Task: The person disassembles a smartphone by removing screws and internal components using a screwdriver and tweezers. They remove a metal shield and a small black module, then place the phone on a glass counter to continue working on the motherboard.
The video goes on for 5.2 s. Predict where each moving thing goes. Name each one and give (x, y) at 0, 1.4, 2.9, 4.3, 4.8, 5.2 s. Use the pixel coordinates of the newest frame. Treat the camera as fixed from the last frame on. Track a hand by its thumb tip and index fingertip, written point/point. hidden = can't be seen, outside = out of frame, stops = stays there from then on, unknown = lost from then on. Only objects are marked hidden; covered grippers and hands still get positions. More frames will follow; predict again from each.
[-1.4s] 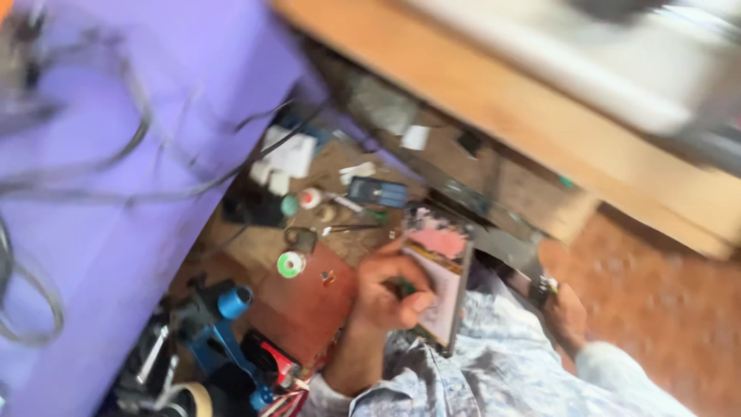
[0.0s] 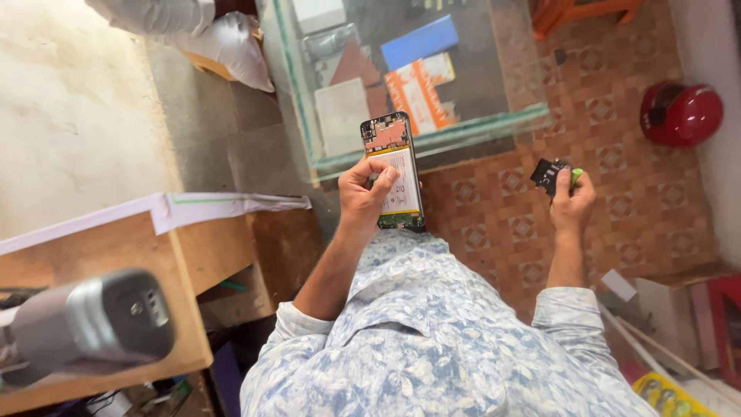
opened smartphone with exposed battery: (393, 174) (368, 241) (352, 253) (377, 249) stops
green screwdriver: (575, 176) (515, 188) (406, 200) (414, 193) (417, 194) (421, 194)
black motherboard cover shield: (549, 176) (490, 200) (400, 222) (408, 206) (409, 205) (415, 204)
left hand: (393, 171)/(393, 175) (368, 243)/(369, 245) (357, 247)/(358, 249) (342, 257)/(337, 257) (339, 263)/(334, 263) (340, 263)/(334, 266)
right hand: (564, 167)/(560, 177) (496, 184)/(509, 196) (403, 204)/(403, 196) (404, 200)/(407, 189) (408, 203)/(412, 192) (413, 204)/(418, 192)

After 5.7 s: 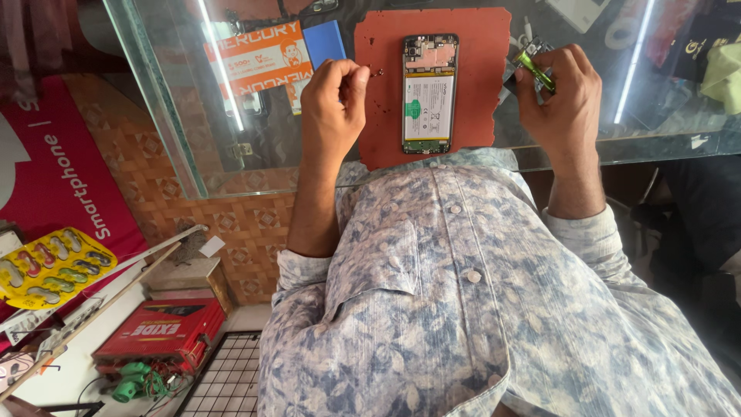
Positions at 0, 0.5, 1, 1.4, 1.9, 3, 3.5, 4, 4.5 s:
opened smartphone with exposed battery: (428, 95) (428, 95) (449, 84) (465, 85) (462, 82) (459, 85) (460, 89) (467, 91) (466, 106)
green screwdriver: (536, 72) (517, 87) (509, 66) (574, 48) (495, 71) (506, 60) (542, 53) stops
black motherboard cover shield: (524, 76) (555, 53) (555, 53) (550, 68) (575, 46) stops
left hand: (365, 70)/(359, 76) (377, 87)/(376, 83) (430, 108)/(424, 97) (436, 124)/(440, 108) (368, 69)/(363, 60) (442, 82)/(414, 34) (453, 80)/(433, 21) (444, 53)/(422, 40) (451, 114)/(456, 85)
right hand: (523, 71)/(538, 73) (507, 87)/(514, 85) (501, 73)/(495, 70) (545, 64)/(572, 41) (486, 81)/(502, 87) (511, 72)/(513, 73) (477, 105)/(514, 64) (444, 131)/(499, 53) (477, 136)/(510, 87)

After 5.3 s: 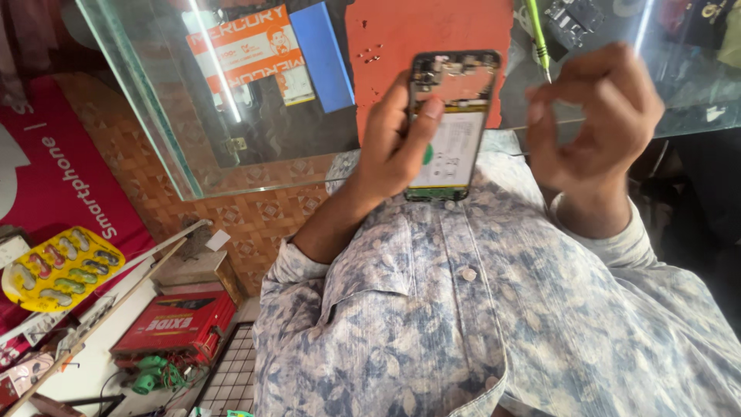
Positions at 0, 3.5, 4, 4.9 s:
opened smartphone with exposed battery: (449, 127) (470, 120) (471, 121) (481, 141)
left hand: (435, 106)/(444, 90) (462, 97)/(470, 84) (464, 100)/(473, 87) (470, 127)/(474, 115)

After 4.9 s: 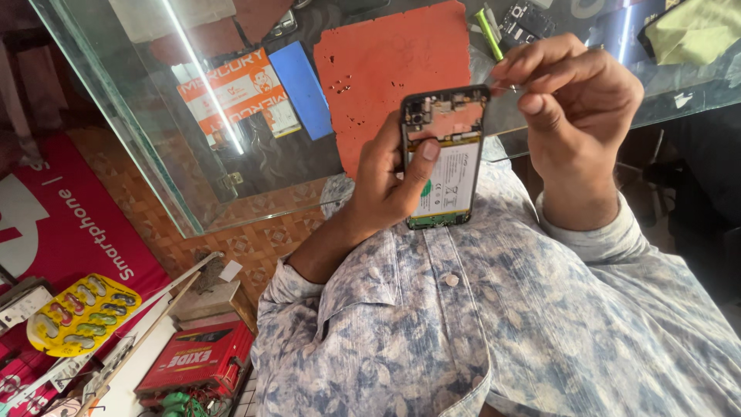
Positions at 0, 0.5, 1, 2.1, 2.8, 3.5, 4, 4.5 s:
opened smartphone with exposed battery: (445, 159) (449, 168) (449, 167) (456, 169) (458, 170) (467, 171) (469, 170) (441, 155)
metal tweezers: (530, 88) (521, 97) (509, 106) (513, 95) (496, 113) (491, 108) (484, 107) (502, 106)
left hand: (432, 148)/(436, 136) (439, 159)/(445, 134) (439, 159)/(446, 136) (449, 162)/(454, 131) (453, 162)/(457, 130) (458, 168)/(454, 114) (458, 168)/(444, 118) (438, 150)/(411, 97)
right hand: (525, 96)/(540, 84) (511, 105)/(524, 96) (498, 108)/(513, 106) (515, 95)/(525, 79) (486, 107)/(505, 118) (496, 98)/(506, 85) (495, 87)/(500, 80) (489, 149)/(479, 137)

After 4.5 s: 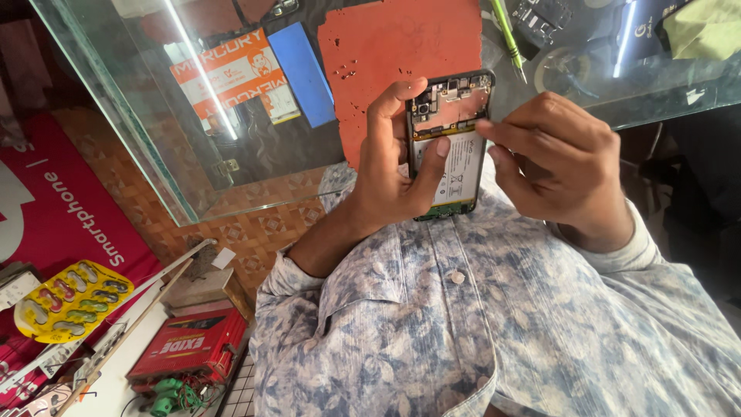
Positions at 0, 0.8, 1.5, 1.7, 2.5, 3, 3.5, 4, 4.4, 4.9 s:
opened smartphone with exposed battery: (448, 147) (453, 148) (469, 128) (469, 130) (471, 141) (474, 144) (472, 149) stops
metal tweezers: (515, 96) (548, 95) (527, 113) (521, 93) (530, 90) (527, 97) (533, 75) (540, 85) (534, 81) (535, 81)
left hand: (445, 141)/(419, 84) (445, 148)/(415, 90) (462, 161)/(422, 113) (461, 163)/(421, 110) (458, 163)/(427, 106) (461, 167)/(430, 100) (457, 159)/(441, 99) (461, 157)/(455, 99) stops
right hand: (499, 141)/(490, 129) (543, 94)/(560, 89) (508, 93)/(531, 111) (521, 87)/(545, 98) (536, 90)/(562, 105) (520, 82)/(550, 110) (543, 68)/(572, 59) (548, 77)/(565, 65) stops

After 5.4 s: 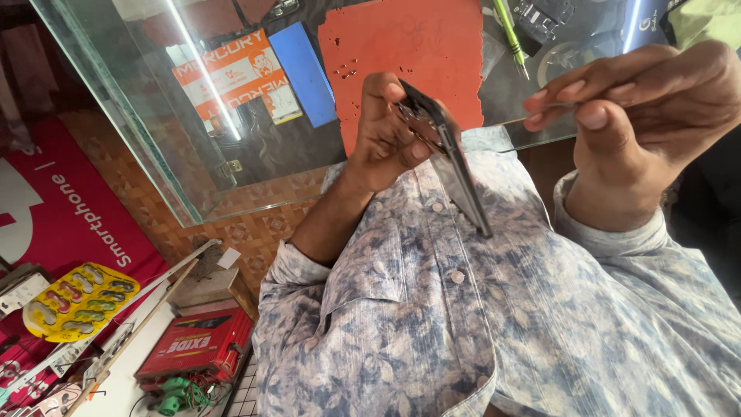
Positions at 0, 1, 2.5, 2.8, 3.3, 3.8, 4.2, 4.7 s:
opened smartphone with exposed battery: (447, 156) (458, 121) (413, 83) (417, 83) stops
green screwdriver: (511, 32) (511, 32) (508, 28) (522, 12) (481, 24) (479, 23) (463, 30) (461, 31)
metal tweezers: (570, 102) (547, 101) hidden hidden hidden hidden (551, 35) (551, 35)
left hand: (428, 146)/(402, 95) (436, 126)/(415, 71) (402, 78)/(383, 31) (407, 77)/(388, 28) (411, 73)/(390, 26) stops
right hand: (597, 102)/(627, 87) (558, 93)/(582, 100) (511, 46)/(516, 22) (512, 32)/(516, 20) (476, 32)/(527, 2) (469, 25)/outside (453, 45)/(492, 16) (441, 39)/outside

